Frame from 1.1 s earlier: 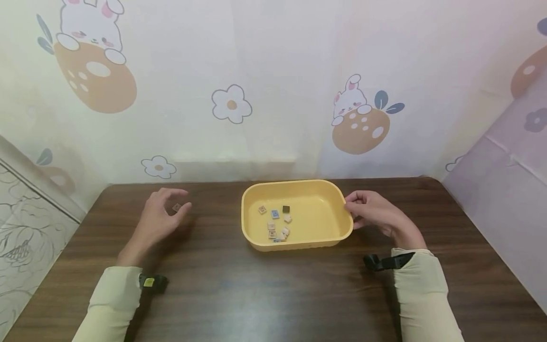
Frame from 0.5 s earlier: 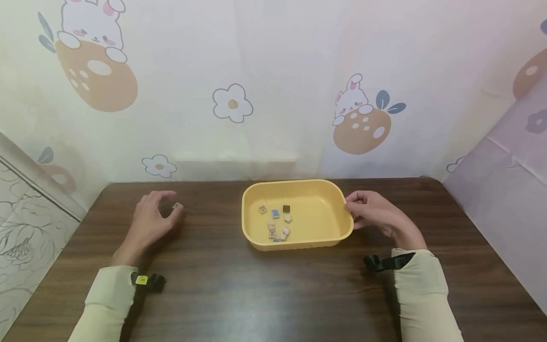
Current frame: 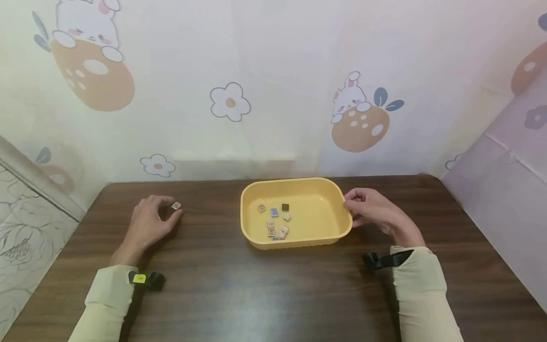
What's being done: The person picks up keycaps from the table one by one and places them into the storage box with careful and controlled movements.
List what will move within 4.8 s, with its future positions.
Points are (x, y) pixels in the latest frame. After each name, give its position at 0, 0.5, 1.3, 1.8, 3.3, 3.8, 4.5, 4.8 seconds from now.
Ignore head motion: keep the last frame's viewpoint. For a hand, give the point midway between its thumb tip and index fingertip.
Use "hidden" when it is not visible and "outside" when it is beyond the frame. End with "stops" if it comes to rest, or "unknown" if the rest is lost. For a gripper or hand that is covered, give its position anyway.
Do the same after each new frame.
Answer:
small pale pink keycap: (176, 205) (176, 205) (176, 206) (176, 206) (192, 200) (206, 197) (221, 194) (226, 194)
left hand: (183, 207) (183, 210) (181, 210) (183, 209) (199, 202) (214, 200) (229, 198) (234, 199)

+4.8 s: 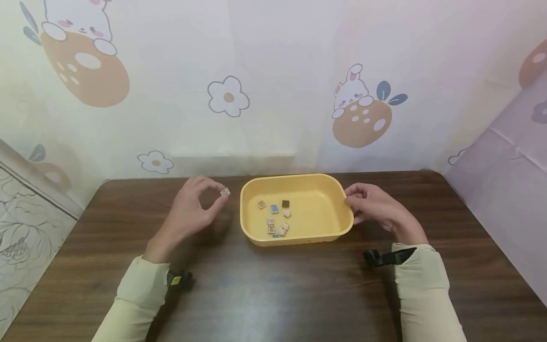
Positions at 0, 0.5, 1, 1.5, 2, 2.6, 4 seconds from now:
small pale pink keycap: (225, 192) (230, 191) (241, 191) (252, 190) (261, 190) (273, 193) (288, 199)
left hand: (233, 196) (238, 195) (249, 195) (259, 193) (268, 195) (281, 198) (295, 204)

